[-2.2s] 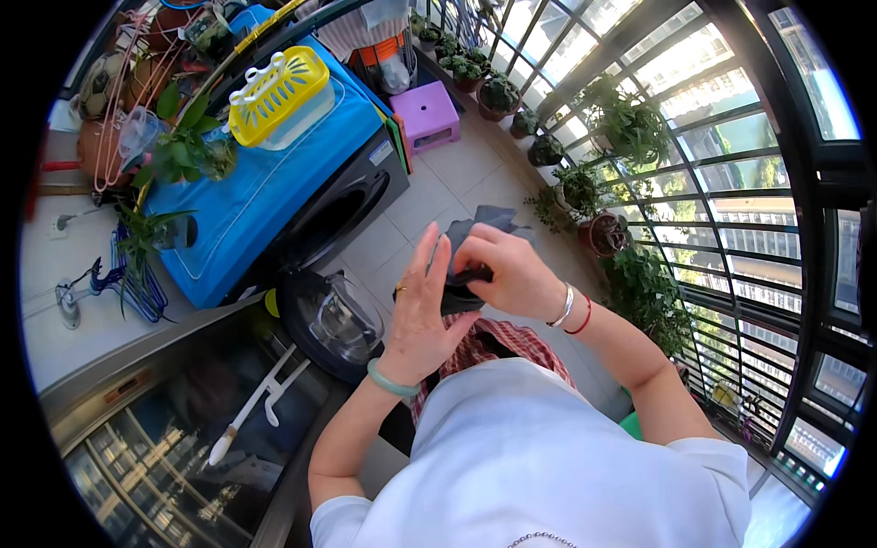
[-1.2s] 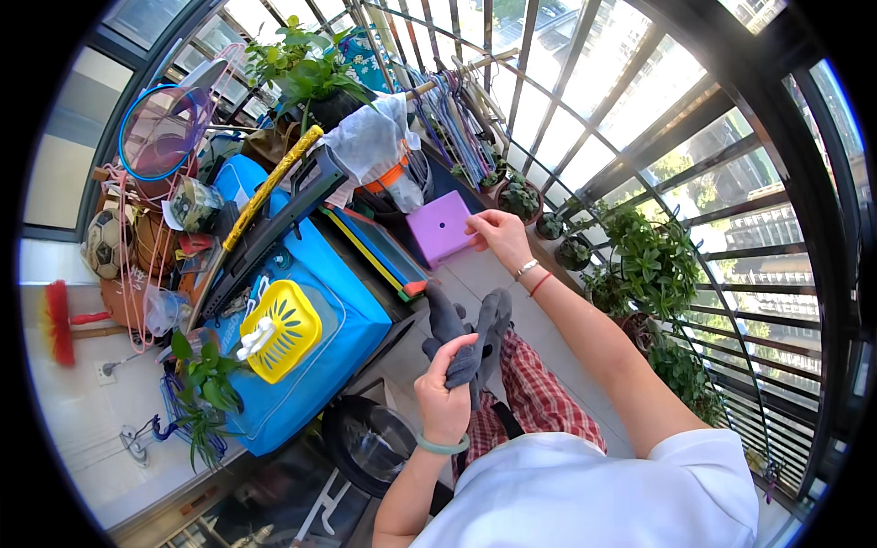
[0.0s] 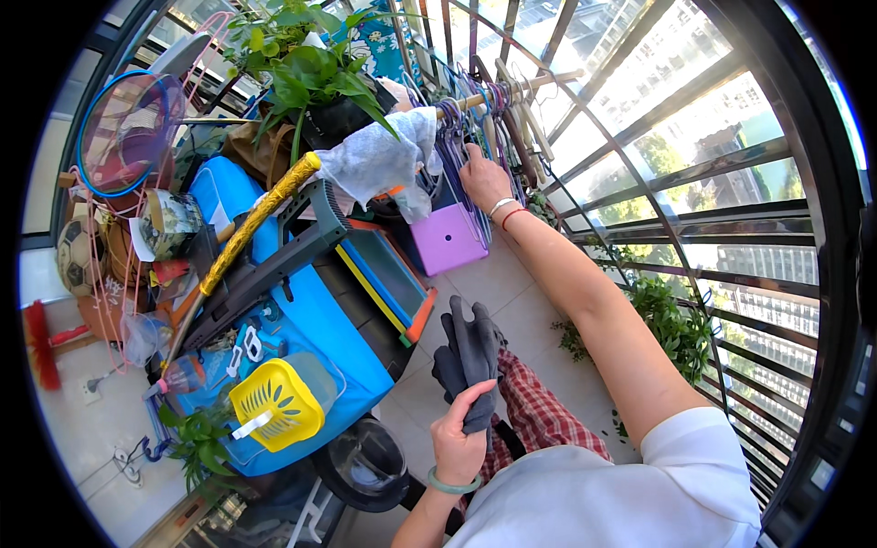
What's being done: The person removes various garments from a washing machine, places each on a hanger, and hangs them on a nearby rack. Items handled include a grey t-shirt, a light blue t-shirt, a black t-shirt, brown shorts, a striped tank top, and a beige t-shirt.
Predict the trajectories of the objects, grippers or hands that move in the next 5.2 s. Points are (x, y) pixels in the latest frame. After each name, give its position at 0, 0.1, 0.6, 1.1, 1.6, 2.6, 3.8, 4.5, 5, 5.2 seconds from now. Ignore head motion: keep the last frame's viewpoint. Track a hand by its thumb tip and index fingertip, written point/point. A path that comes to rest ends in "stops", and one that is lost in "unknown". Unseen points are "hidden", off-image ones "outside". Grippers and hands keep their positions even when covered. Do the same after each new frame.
dark grey t-shirt: (469, 356) (467, 354) (472, 349) (473, 397) (430, 498) outside outside outside outside outside
pale blue wire hanger: hidden (481, 163) (484, 147) (496, 186) (527, 479) outside outside outside outside outside
left hand: (484, 407)/(489, 383) (483, 408)/(488, 385) (473, 410)/(479, 383) (463, 429)/(460, 412) (390, 496)/(395, 480) outside outside outside outside outside
right hand: (465, 163)/(471, 151) (474, 157)/(478, 141) (495, 153)/(487, 127) (526, 243)/(528, 216) (553, 492)/(547, 482) outside outside outside outside outside

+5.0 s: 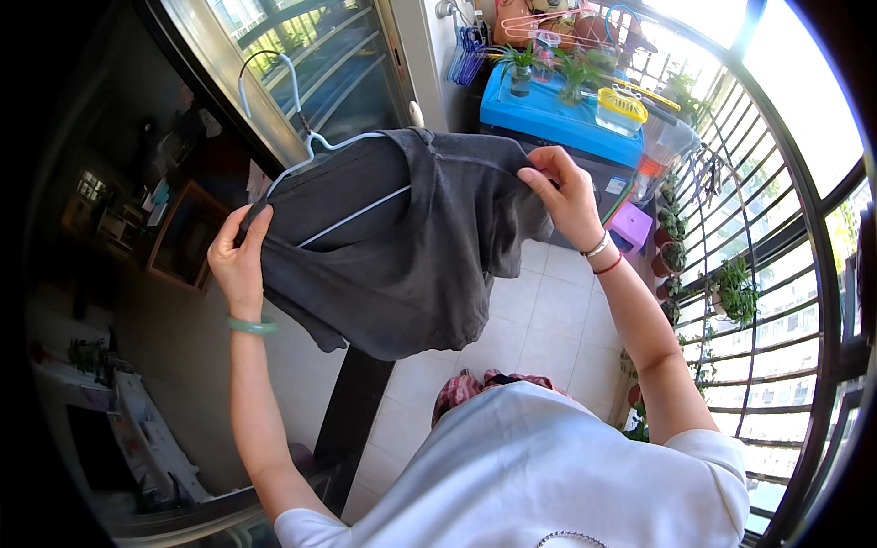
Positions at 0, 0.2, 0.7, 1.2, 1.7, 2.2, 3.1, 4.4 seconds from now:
dark grey t-shirt: (404, 247) (388, 257) (257, 288) (177, 301) (166, 280) (143, 244) (137, 216) (168, 198)
pale blue wire hanger: (336, 178) (318, 213) (229, 229) (171, 239) (157, 229) (136, 199) (137, 173) (189, 195)
left hand: (265, 210)/(260, 208) (246, 240)/(238, 237) (190, 270)/(188, 263) (150, 304)/(139, 295) (125, 283)/(130, 270) (109, 241)/(112, 237) (120, 183)/(124, 182) (178, 190)/(179, 191)
right hand: (530, 165)/(534, 160) (522, 135)/(525, 146) (325, 185)/(311, 161) (222, 191)/(221, 185) (192, 192)/(194, 186) (170, 171)/(173, 163) (175, 175)/(179, 164) (204, 207)/(208, 205)

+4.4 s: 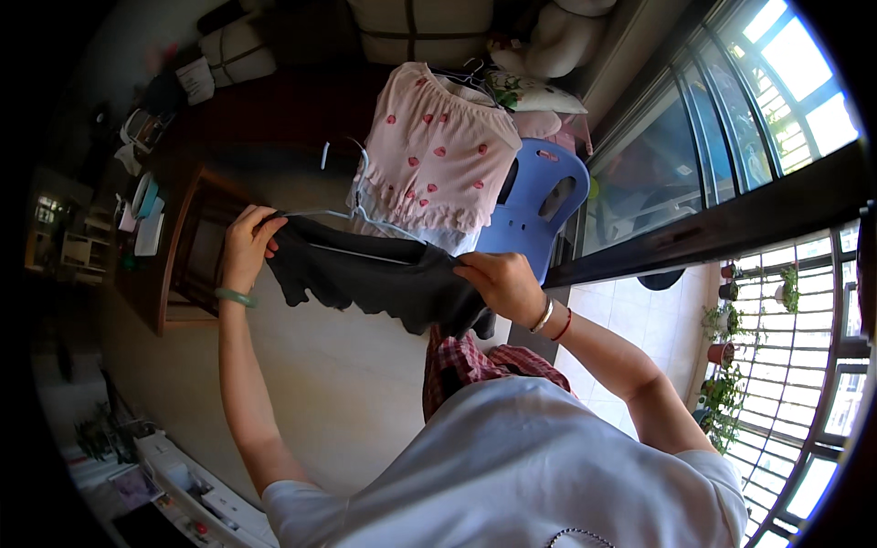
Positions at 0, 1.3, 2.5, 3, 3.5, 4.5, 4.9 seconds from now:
dark grey t-shirt: (381, 281) (464, 110) (625, 231) hidden hidden hidden hidden
pale blue wire hanger: (356, 233) (469, 93) hidden hidden hidden hidden hidden
left hand: (283, 218)/(280, 218) (432, 70)/(429, 67) (683, 344)/(686, 351) (711, 313)/(716, 319) (736, 259)/(737, 262) (698, 235)/(694, 235) (687, 215)/(677, 215)
right hand: (462, 272)/(465, 266) (519, 145)/(524, 141) (708, 391)/(701, 368) (736, 343)/(728, 327) (751, 285)/(745, 275) (686, 197)/(684, 195) (702, 220)/(699, 219)

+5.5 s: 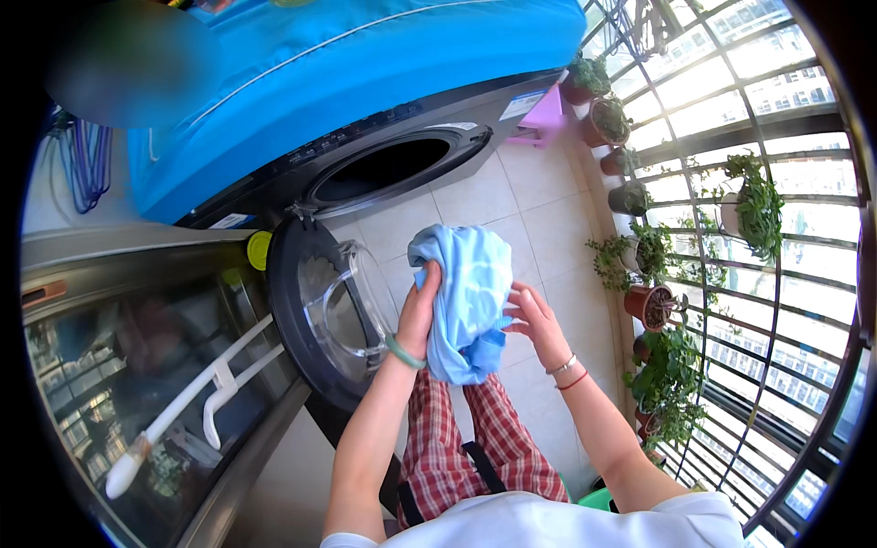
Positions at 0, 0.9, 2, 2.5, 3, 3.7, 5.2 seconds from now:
light blue t-shirt: (463, 299) outside outside outside (537, 458) hidden (729, 392)
left hand: (436, 264)/(457, 262) (449, 546)/(454, 497) outside outside (465, 496)/(471, 480) unknown
right hand: (520, 290)/(505, 299) outside unknown

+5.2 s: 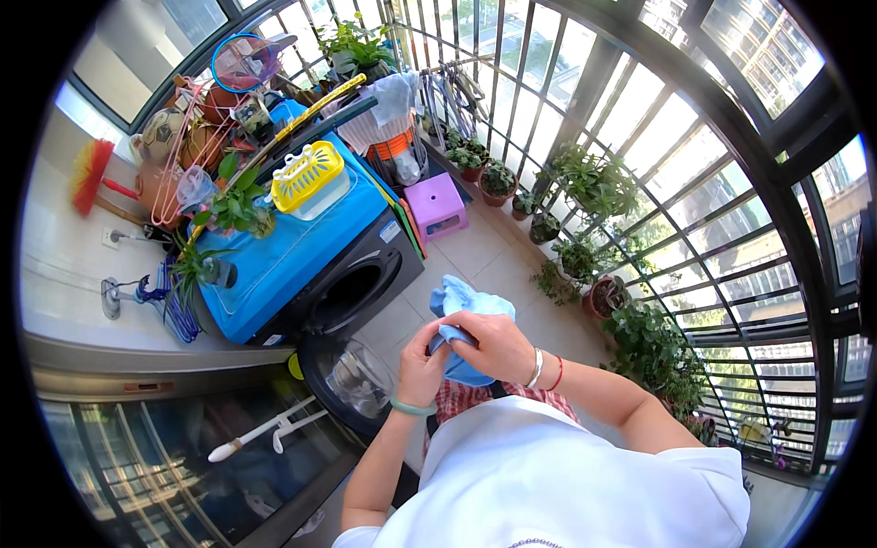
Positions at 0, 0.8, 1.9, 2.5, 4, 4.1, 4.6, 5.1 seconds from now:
light blue t-shirt: (470, 326) (468, 206) (458, 174) (465, 171) (456, 172) (456, 172) (457, 178) (463, 188)
left hand: (452, 344)/(448, 320) (468, 227)/(469, 224) (469, 188)/(470, 188) (472, 188)/(475, 188) (468, 186)/(469, 186) (469, 186)/(469, 186) (469, 194)/(470, 194) (475, 204)/(476, 203)
right hand: (453, 340)/(447, 326) (463, 131)/(461, 132) (453, 113)/(455, 113) (450, 116)/(453, 112) (456, 114)/(458, 114) (456, 115)/(457, 114) (456, 116)/(454, 98) (457, 121)/(455, 111)

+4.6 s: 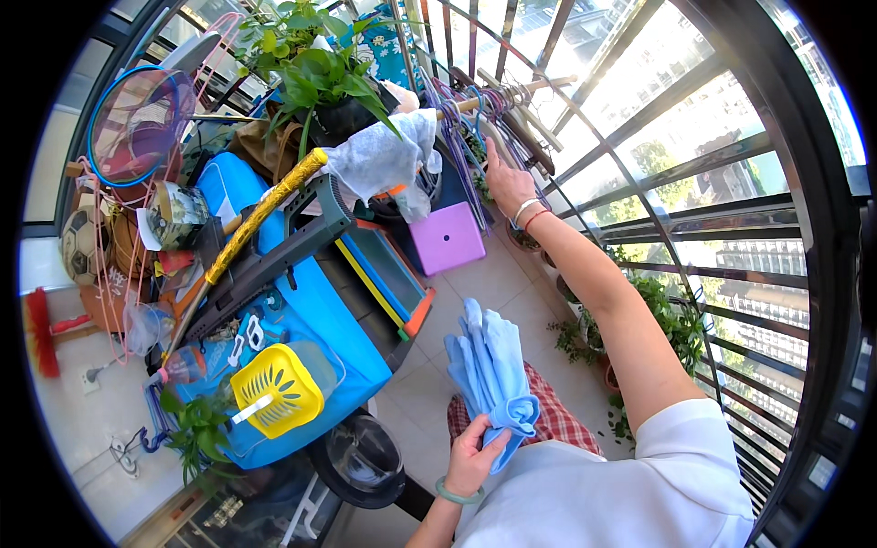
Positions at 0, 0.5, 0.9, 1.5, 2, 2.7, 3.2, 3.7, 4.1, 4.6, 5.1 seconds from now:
light blue t-shirt: (493, 379) (499, 393) (500, 406) (487, 510) outside outside outside outside outside outside outside
bright blue plastic hanger: hidden (473, 162) (485, 205) (520, 415) outside outside outside outside outside outside outside
left hand: (507, 434)/(508, 421) (512, 442)/(513, 429) (507, 452)/(508, 442) (478, 528)/(477, 517) outside outside outside outside outside outside outside
right hand: (493, 175)/(493, 141) (496, 191)/(494, 173) (514, 257)/(514, 241) (536, 436)/(539, 421) outside outside outside outside outside outside outside

